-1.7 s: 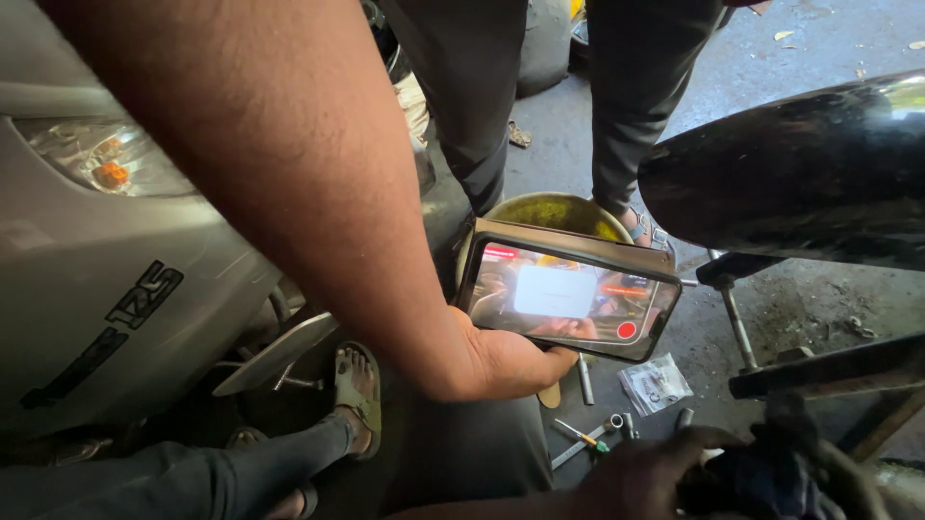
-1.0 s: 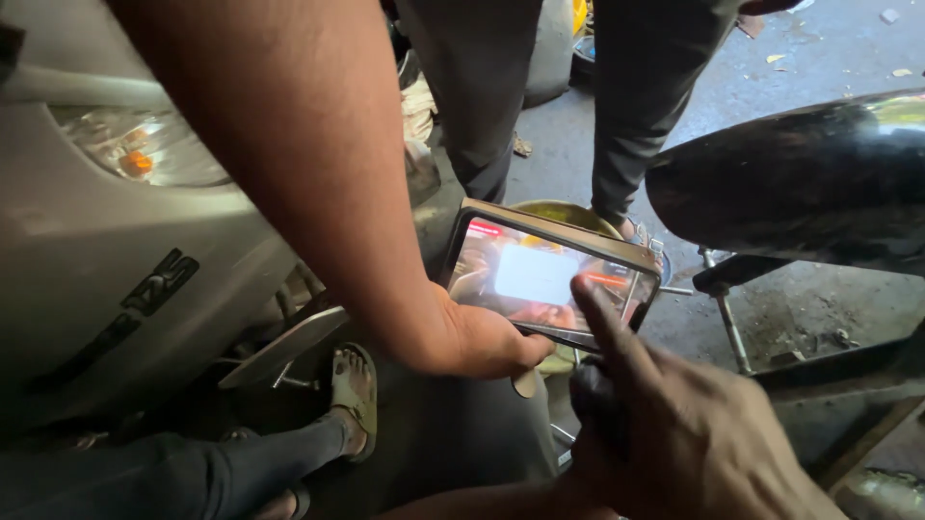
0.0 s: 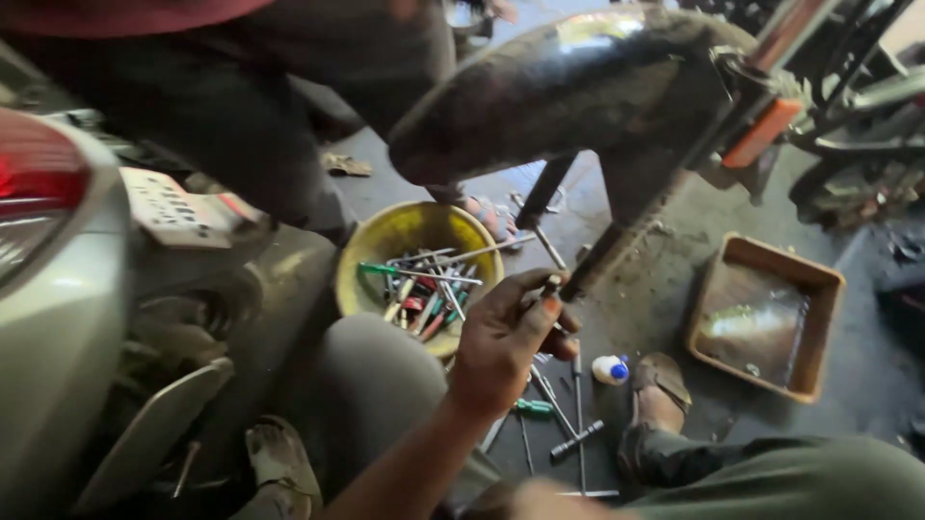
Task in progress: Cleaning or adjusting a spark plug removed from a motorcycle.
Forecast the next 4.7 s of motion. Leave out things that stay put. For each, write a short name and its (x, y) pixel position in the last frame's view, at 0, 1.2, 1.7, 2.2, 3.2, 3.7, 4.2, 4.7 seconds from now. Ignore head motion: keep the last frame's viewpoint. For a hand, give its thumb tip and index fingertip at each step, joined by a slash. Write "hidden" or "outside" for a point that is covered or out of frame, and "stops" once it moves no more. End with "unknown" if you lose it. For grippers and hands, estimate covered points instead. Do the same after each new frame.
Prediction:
small metal spark plug: (551, 289) (584, 412) (583, 425) (584, 414) (586, 390) (580, 393) (574, 390) (575, 399)
left hand: (551, 303)/(567, 286) (568, 430)/(575, 402) (555, 434)/(570, 411) (551, 430)/(570, 405) (575, 420)/(569, 374) (574, 425)/(567, 384) (572, 424)/(562, 390) (576, 417)/(567, 382)
right hand: outside/(561, 519) (597, 434)/(595, 407) (593, 443)/(593, 429) (590, 406)/(596, 455) (590, 408)/(604, 391) (587, 411)/(598, 393) (582, 410)/(593, 391) (604, 417)/(605, 365)

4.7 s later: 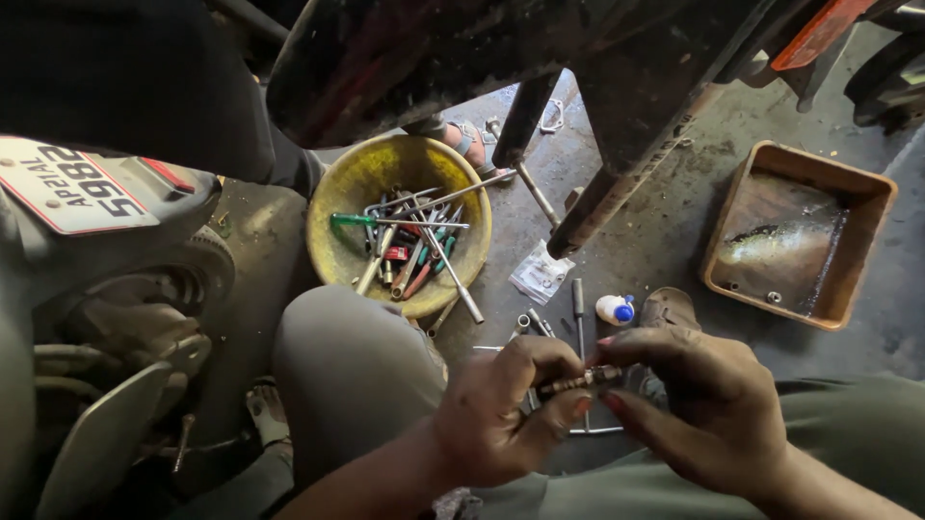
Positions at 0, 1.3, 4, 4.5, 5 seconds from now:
small metal spark plug: (581, 381) (582, 364) hidden (500, 327) (533, 352)
dark patterned rag: (457, 506) (457, 506) hidden outside outside
left hand: (583, 405)/(568, 363) (580, 383)/(568, 359) unknown
right hand: (618, 398)/(615, 336) (603, 376)/(611, 344) unknown

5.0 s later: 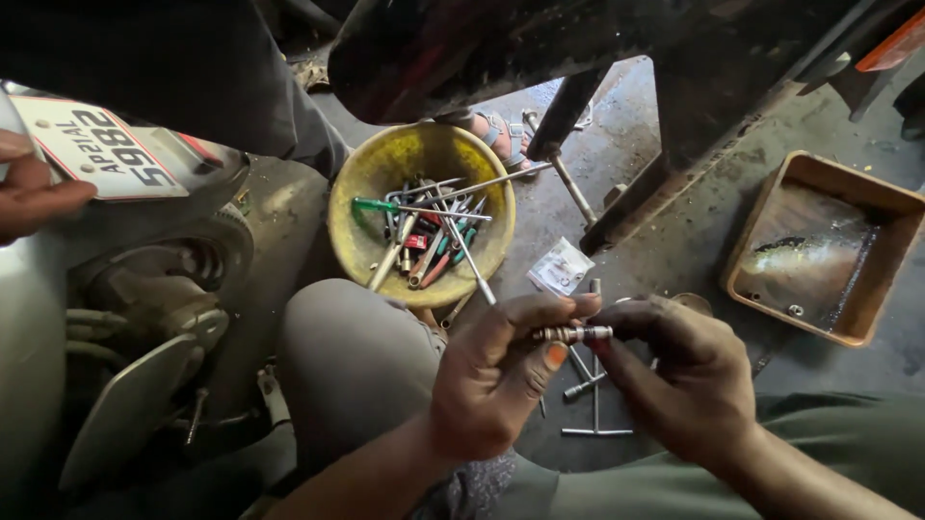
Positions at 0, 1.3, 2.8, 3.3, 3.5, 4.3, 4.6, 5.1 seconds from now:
small metal spark plug: (572, 334) (581, 351) (567, 340) (528, 317) (523, 315) (568, 334) (571, 345) (580, 354)
dark patterned rag: (474, 488) (474, 488) (474, 488) (468, 491) (491, 475) (465, 500) stops
left hand: (552, 347)/(562, 308) (589, 405)/(566, 332) (570, 380)/(572, 302) (504, 322)/(556, 282) (506, 329)/(555, 284) (562, 353)/(583, 307) (571, 365)/(592, 319) (573, 380)/(596, 328)
right hand: (594, 346)/(598, 327) (594, 366)/(605, 339) (598, 365)/(606, 345) outside/(471, 499) (483, 511)/(485, 514) (592, 346)/(605, 317) (591, 350)/(603, 314) (595, 353)/(610, 328)

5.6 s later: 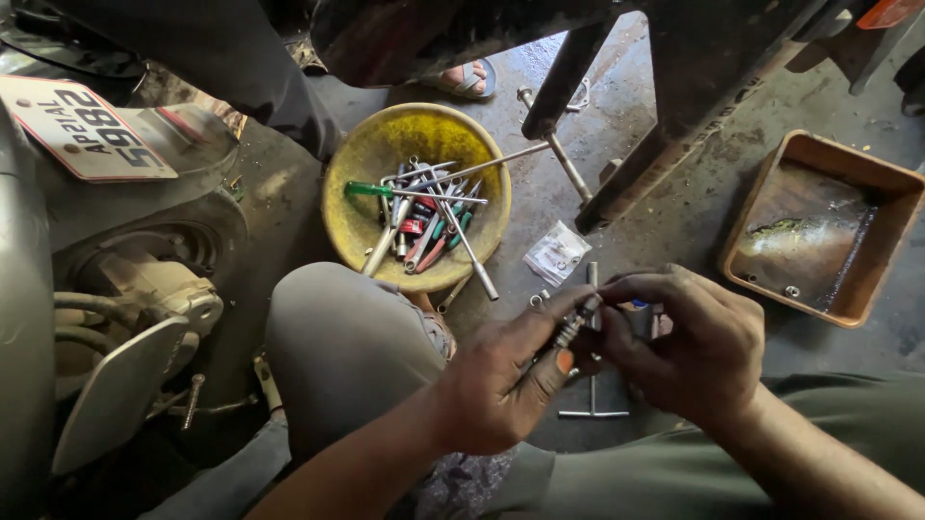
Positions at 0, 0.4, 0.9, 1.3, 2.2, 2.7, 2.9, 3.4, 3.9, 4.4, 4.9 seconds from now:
small metal spark plug: (577, 322) (587, 330) (579, 328) (583, 329) (578, 299) (588, 295) (588, 299) (584, 294) (588, 294) (593, 278) (591, 302)
left hand: (566, 360)/(587, 291) (573, 369)/(588, 297) (570, 367)/(580, 297) (570, 367)/(586, 294) (571, 327)/(595, 286) (577, 322)/(600, 283) (578, 327)/(599, 314) (576, 326)/(602, 261) (580, 322)/(603, 268) (573, 314)/(602, 267) (559, 302)/(598, 299)
right hand: (604, 310)/(615, 288) (595, 320)/(610, 301) (585, 317)/(606, 298) (589, 318)/(615, 304) (586, 301)/(603, 292) (595, 293)/(614, 287) (580, 307)/(619, 291) (581, 304)/(609, 292) (583, 304)/(610, 291) (579, 318)/(601, 296) (620, 318)/(615, 288)

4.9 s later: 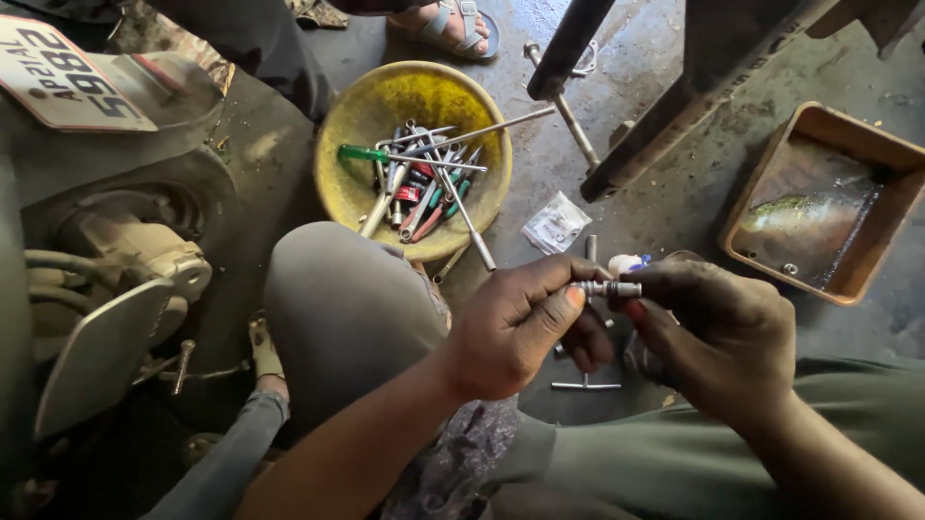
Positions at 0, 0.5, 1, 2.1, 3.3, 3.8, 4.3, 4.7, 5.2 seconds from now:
small metal spark plug: (606, 290) (609, 299) (598, 326) (584, 362) (579, 387) (572, 375) (588, 375) (603, 396) (603, 411)
left hand: (576, 289)/(613, 288) (590, 321)/(606, 287) (586, 320)/(599, 298) (589, 336)/(597, 314) (600, 352)/(606, 339) (597, 341)/(604, 336) (601, 343)/(607, 316) (584, 401)/(625, 346) (579, 430)/(616, 366)
right hand: (634, 307)/(630, 277) (630, 311)/(627, 283) (622, 364)/(627, 327) (584, 388)/(603, 350) (593, 402)/(597, 375) (586, 386)/(603, 353) (601, 381)/(600, 329) (618, 403)/(606, 365) (620, 432)/(600, 383)

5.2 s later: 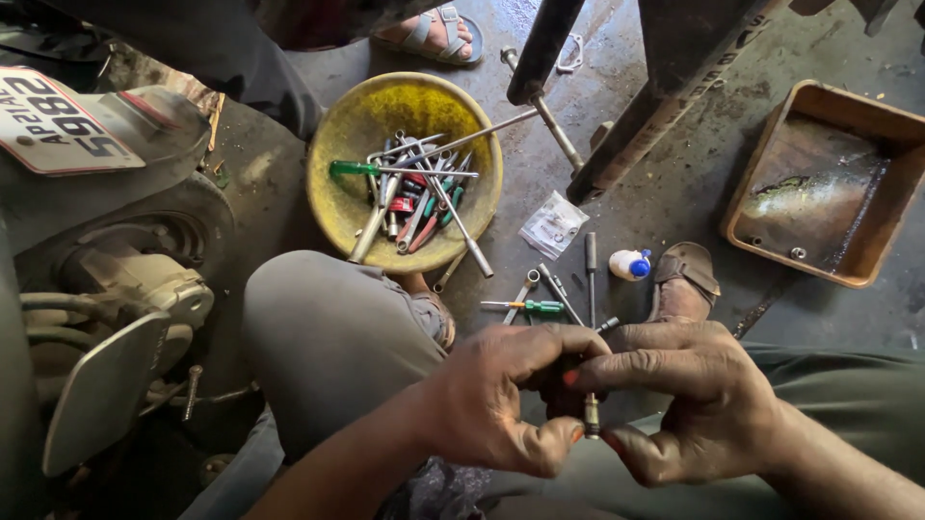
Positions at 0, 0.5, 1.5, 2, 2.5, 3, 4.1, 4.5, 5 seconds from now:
small metal spark plug: (591, 410) (597, 431) (590, 422) (589, 437) (588, 436) (581, 403) (541, 412) (534, 420) hidden
left hand: (567, 432)/(601, 362) (571, 447)/(612, 383) (569, 444)/(602, 378) (574, 458)/(604, 390) (573, 453)/(601, 386) (567, 456)/(604, 355) (519, 439)/(526, 393) (505, 441)/(500, 427) (503, 421)/(507, 387)
right hand: (612, 429)/(586, 381) (616, 428)/(587, 403) (612, 439)/(590, 394) (608, 450)/(590, 414) (606, 446)/(584, 412) (604, 423)/(587, 387) (568, 428)/(561, 398) (560, 442)/(556, 412) (578, 433)/(564, 427)

